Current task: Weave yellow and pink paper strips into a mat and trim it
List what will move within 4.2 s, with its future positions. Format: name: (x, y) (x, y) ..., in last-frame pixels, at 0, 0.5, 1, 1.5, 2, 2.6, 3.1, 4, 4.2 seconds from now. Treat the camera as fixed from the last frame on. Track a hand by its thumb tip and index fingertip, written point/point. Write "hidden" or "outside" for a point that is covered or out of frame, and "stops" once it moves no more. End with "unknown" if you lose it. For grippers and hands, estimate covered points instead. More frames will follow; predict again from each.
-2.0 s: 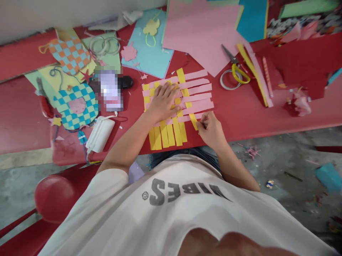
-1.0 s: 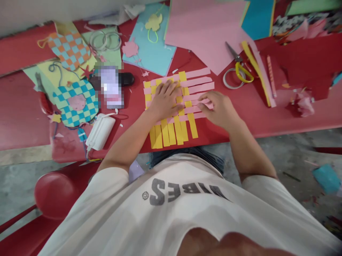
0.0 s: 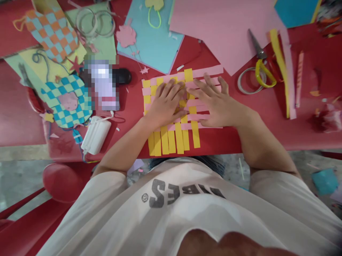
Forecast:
right hand: (197, 120)/(186, 89) (194, 121)/(184, 93) (191, 118)/(184, 88) (186, 106)/(188, 76) (189, 103)/(190, 81) (187, 156)/(191, 134) (188, 158)/(191, 135) (192, 78)/(188, 70) (195, 79)/(190, 67)

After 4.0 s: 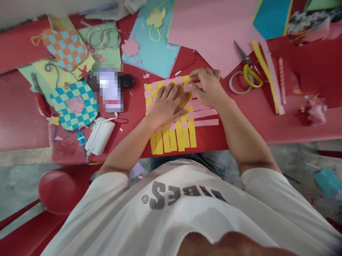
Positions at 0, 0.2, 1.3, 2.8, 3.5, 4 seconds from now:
left hand: (185, 111)/(186, 94) (185, 111)/(188, 95) (183, 110)/(187, 95) (181, 100)/(173, 79) (181, 99)/(175, 81) (176, 100)/(175, 82)
right hand: (189, 80)/(186, 75) (192, 81)/(187, 72) (194, 89)/(193, 76) (186, 91)/(187, 76) (185, 136)/(183, 124) (188, 145)/(187, 140)

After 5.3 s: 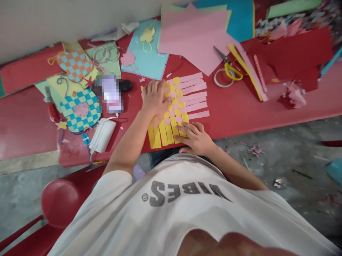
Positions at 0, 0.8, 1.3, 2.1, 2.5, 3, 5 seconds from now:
left hand: (171, 98)/(166, 81) (172, 98)/(167, 83) (173, 97)/(166, 83) (175, 98)/(163, 80) (176, 99)/(165, 83) (171, 96)/(165, 82) (134, 136)/(133, 131)
right hand: (178, 152)/(175, 138) (177, 153)/(172, 136) (178, 123)/(174, 114) (165, 88)/(168, 85) (163, 80)/(166, 85) (200, 36)/(195, 35) unknown

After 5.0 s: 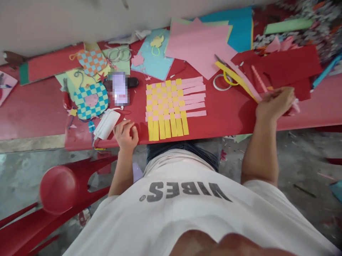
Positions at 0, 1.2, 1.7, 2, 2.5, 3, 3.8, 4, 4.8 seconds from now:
yellow paper strip: hidden (230, 103) (236, 99) (241, 104) (232, 95) (230, 104) stops
pink paper strip: hidden (237, 103) (241, 100) (247, 106) (236, 91) (232, 107) (164, 146) (167, 139) (154, 144)
left hand: (135, 127)/(135, 123) (131, 128)/(132, 125) (131, 128)/(132, 125) (132, 128)/(132, 125) (132, 128)/(132, 124) (133, 129)/(135, 127) (171, 180)/(169, 137) (162, 163)/(162, 151) (140, 140)/(137, 147)

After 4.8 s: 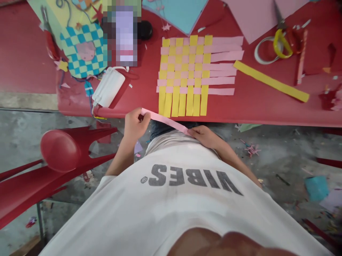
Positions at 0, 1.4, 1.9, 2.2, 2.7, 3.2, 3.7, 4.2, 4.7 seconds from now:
pink paper strip: (167, 121) (163, 120) (163, 118) (171, 116) stops
left hand: (147, 114)/(143, 121) (143, 109)/(137, 115) (144, 108)/(137, 114) (146, 104)/(138, 111) (149, 102)/(145, 103) (168, 118)/(170, 112) (169, 116)/(172, 115) stops
right hand: (187, 130)/(197, 137) (182, 132)/(195, 138) (182, 130)/(195, 137) (189, 128)/(198, 136) (189, 130)/(196, 139) (189, 126)/(196, 135) (190, 124)/(198, 133) (188, 127)/(196, 135) (195, 120)/(200, 129)

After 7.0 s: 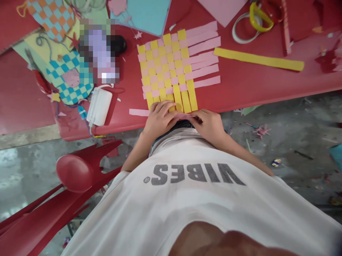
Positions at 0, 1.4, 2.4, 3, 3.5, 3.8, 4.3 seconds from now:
pink paper strip: (176, 115) (177, 108) (184, 96) stops
left hand: (177, 117)/(178, 115) (172, 118)/(175, 113) (165, 121)/(168, 116) (172, 122)/(177, 112) (151, 113)/(151, 112) (151, 111)/(149, 110) (151, 111)/(149, 106)
right hand: (190, 117)/(189, 118) (195, 106)/(195, 106) (212, 94)/(213, 86) (189, 112)/(192, 97) (196, 103)/(197, 102) (196, 102)/(198, 100) (196, 102)/(198, 98)

